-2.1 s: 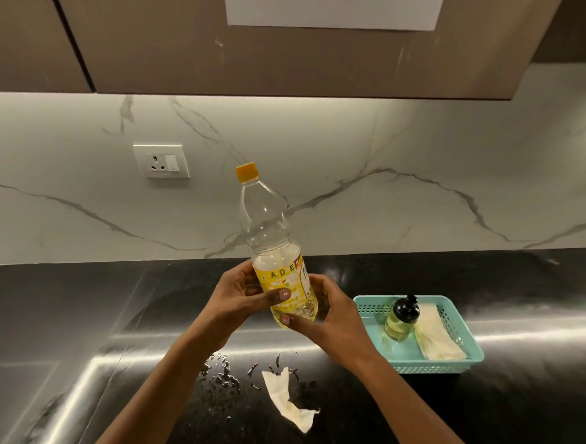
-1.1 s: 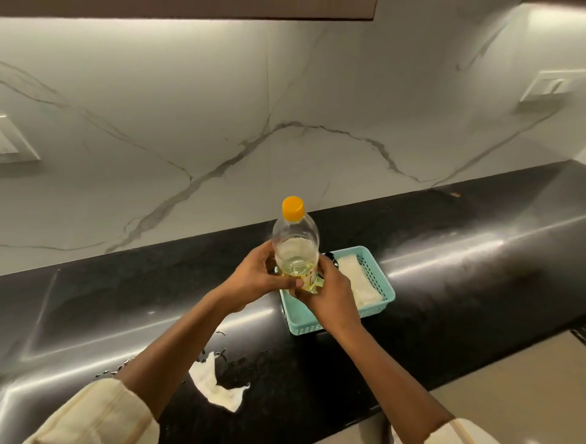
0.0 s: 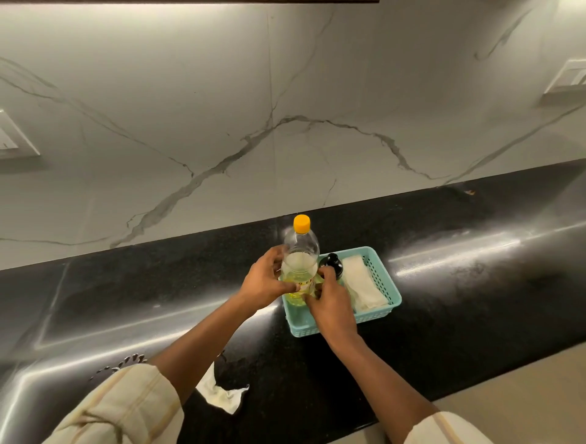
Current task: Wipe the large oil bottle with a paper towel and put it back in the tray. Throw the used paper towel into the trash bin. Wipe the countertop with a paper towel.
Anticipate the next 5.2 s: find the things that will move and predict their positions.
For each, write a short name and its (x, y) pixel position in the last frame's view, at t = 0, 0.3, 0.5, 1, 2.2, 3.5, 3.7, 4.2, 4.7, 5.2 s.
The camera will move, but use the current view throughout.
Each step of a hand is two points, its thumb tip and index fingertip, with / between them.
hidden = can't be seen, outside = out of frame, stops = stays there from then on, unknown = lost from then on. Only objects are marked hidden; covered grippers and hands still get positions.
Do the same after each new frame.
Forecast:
crumpled white paper towel: (218, 394) (218, 394) (215, 389) (224, 359) outside hidden hidden hidden hidden hidden
folded white paper towel: hidden hidden hidden hidden hidden hidden hidden (361, 276) (356, 276) (241, 362)
left hand: (298, 292)/(289, 253) (229, 326)/(232, 301) (204, 400)/(207, 357) (206, 377)/(214, 364) outside/(490, 443) (313, 305)/(315, 304) (316, 301)/(318, 300) (326, 299)/(329, 295) (334, 282)/(336, 292) (248, 351)/(251, 356)
right hand: (302, 291)/(316, 272) (282, 319)/(282, 310) (226, 403)/(227, 357) (229, 377)/(223, 366) outside (372, 292)/(365, 286) (365, 296)/(365, 290) (367, 286)/(370, 286) (359, 271)/(364, 275) (291, 365)/(285, 350)

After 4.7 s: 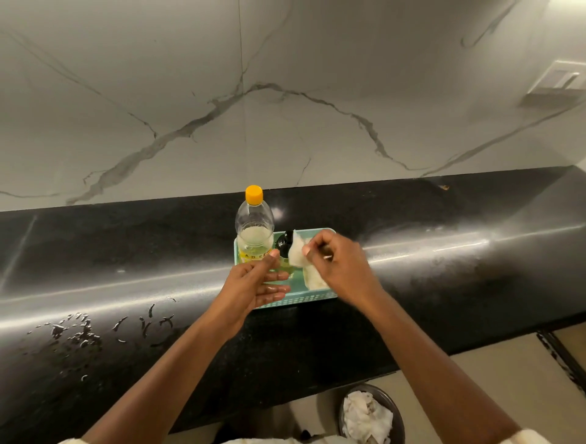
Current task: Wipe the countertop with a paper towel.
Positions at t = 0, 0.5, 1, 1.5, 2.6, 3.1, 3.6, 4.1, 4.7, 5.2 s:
large oil bottle with yellow cap: (255, 231) (255, 231) (255, 231) (257, 237) (259, 172) (256, 166) stops
folded white paper towel: (299, 251) (180, 327) (156, 355) (156, 355) hidden hidden (144, 351) (109, 362) (96, 339) (187, 321)
turquoise plastic tray: (287, 268) (287, 268) (287, 268) (293, 268) (288, 201) stops
left hand: (278, 256)/(284, 267) (190, 318)/(192, 322) (166, 314)/(154, 296) (244, 291)/(241, 282) (255, 214)/(250, 212) unknown
right hand: (306, 248)/(310, 252) (226, 333)/(224, 319) (245, 317)/(244, 313) (347, 279)/(349, 276) (334, 203)/(334, 201) (278, 278)/(280, 267) (170, 378)/(180, 348) (108, 379)/(151, 336) (90, 356)/(137, 317) (183, 349)/(222, 313)

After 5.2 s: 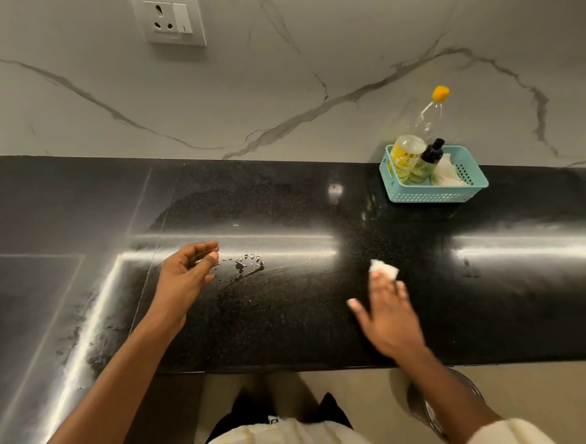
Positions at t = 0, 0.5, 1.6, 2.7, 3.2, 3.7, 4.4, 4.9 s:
folded white paper towel: (384, 276) (190, 318) (190, 302) (204, 295) (390, 247) hidden hidden (214, 280)
left hand: (215, 254)/(217, 243) (170, 266)/(174, 255) (191, 249)/(196, 238) (193, 253)/(199, 242) (193, 257)/(198, 248) (180, 247)/(192, 240) (150, 261)/(156, 251) (166, 264)/(171, 254)
right hand: (355, 301)/(378, 276) (173, 380)/(190, 327) (181, 354)/(198, 305) (194, 351)/(208, 301) (361, 254)/(389, 253) (146, 347)/(156, 305) (151, 295)/(171, 258) (229, 282)/(223, 268)

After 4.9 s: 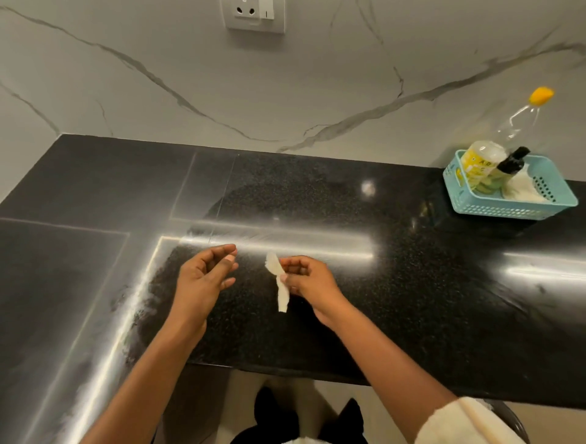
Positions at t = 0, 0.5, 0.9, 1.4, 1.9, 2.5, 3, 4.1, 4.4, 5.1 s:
folded white paper towel: (279, 282) (310, 275) (297, 291) (287, 297) (191, 332) (204, 271) (521, 287) (543, 292) (396, 328) (371, 290)
left hand: (229, 259)/(234, 249) (264, 266)/(267, 255) (290, 287)/(295, 266) (251, 275)/(254, 264) (184, 267)/(188, 256) (196, 270)/(199, 256) (225, 262)/(231, 250) (307, 257)/(315, 245) (336, 248)/(344, 237) (372, 241)/(382, 230)
right hand: (284, 282)/(279, 267) (319, 288)/(318, 269) (311, 285)/(303, 276) (273, 315)/(287, 280) (181, 377)/(186, 321) (168, 331)/(187, 287) (490, 276)/(527, 291) (493, 274)/(536, 295) (369, 376)/(396, 323) (354, 334)/(373, 283)

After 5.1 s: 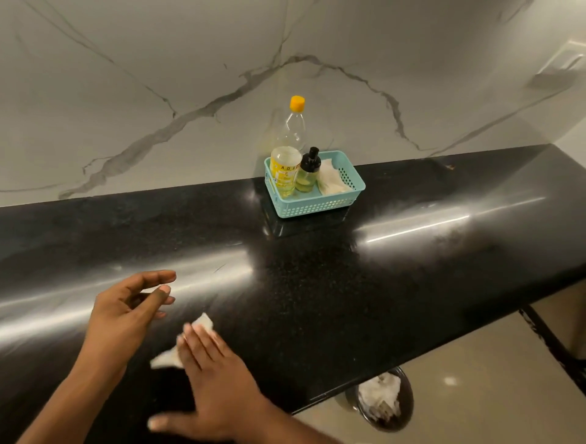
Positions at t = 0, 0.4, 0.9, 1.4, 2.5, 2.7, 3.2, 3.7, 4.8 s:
folded white paper towel: (182, 345) (377, 249) (279, 255) (267, 236) (184, 339) (367, 297) (43, 433) (298, 264) hidden
left hand: (163, 291)/(170, 276) (162, 309)/(168, 291) (181, 296)/(186, 280) (174, 323)/(177, 304) (117, 325)/(124, 306) (101, 331)/(109, 312) (60, 336)/(68, 317) (29, 357)/(36, 339) outside
right hand: (159, 415)/(188, 333) (341, 250)/(380, 247) (266, 282)/(284, 248) (233, 271)/(268, 239) (159, 401)/(185, 340) (336, 318)/(365, 301) outside (255, 269)/(298, 263) outside

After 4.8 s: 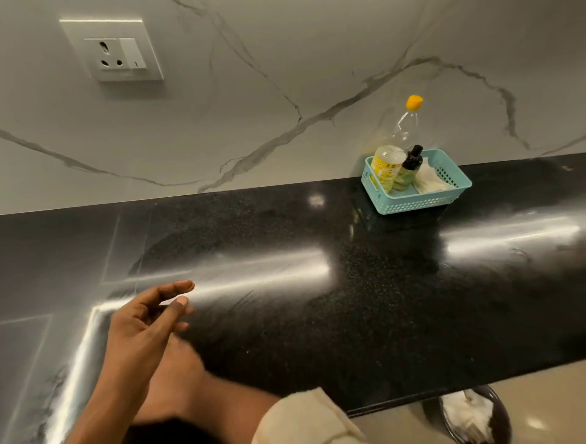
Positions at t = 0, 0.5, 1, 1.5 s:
folded white paper towel: hidden (402, 309) (427, 383) outside
left hand: (185, 293)/(193, 281) (216, 315)/(223, 302) (436, 391)/(441, 370) outside
right hand: (157, 341)/(166, 329) (378, 326)/(393, 305) (436, 391)/(434, 377) outside

